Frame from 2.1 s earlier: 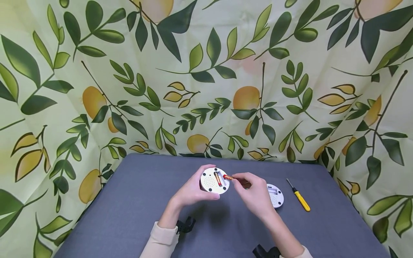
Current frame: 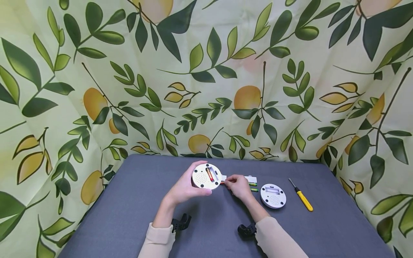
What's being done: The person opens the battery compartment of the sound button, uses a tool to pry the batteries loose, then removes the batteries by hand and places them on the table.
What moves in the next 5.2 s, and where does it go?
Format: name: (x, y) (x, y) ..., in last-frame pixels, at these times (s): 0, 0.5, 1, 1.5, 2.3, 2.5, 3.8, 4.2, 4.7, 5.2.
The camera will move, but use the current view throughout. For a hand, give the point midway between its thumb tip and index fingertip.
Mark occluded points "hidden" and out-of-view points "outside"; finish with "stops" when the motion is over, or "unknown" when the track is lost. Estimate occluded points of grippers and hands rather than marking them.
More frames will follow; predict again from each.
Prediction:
red and gold battery: (210, 175) (210, 175) (210, 175) (212, 176) (214, 178) (215, 179) (216, 178) (219, 176) (226, 173) (223, 179)
right hand: (227, 184) (227, 184) (229, 176) (229, 167) (216, 171) (213, 173) (222, 174) (226, 176) (232, 175) (227, 181)

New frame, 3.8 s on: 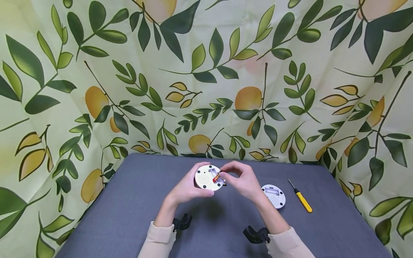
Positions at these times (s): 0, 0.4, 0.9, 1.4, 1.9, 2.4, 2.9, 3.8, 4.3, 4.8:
round white sound button: (209, 178) (208, 178) (207, 176) (206, 176) (206, 176) (207, 176) (207, 177) (206, 174) (204, 170) (202, 174)
red and gold battery: (217, 178) (220, 176) (226, 173) (223, 179) (223, 183) (222, 187) (221, 187) (221, 188) hidden hidden
left hand: (213, 179) (212, 178) (211, 177) (211, 177) (210, 177) (211, 177) (211, 177) (209, 174) (201, 169) (196, 177)
right hand: (222, 174) (227, 176) (233, 176) (228, 181) (227, 185) (227, 188) (225, 190) (226, 177) (215, 178) (210, 177)

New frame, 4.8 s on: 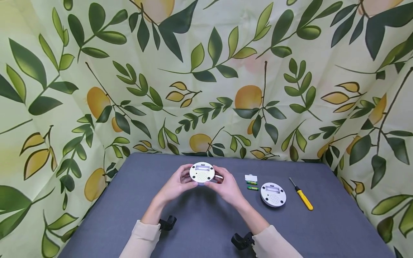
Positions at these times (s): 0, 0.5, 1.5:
round white sound button: (202, 173) (199, 177) (196, 183)
left hand: (197, 176) (193, 179) (191, 185)
right hand: (210, 176) (206, 179) (205, 185)

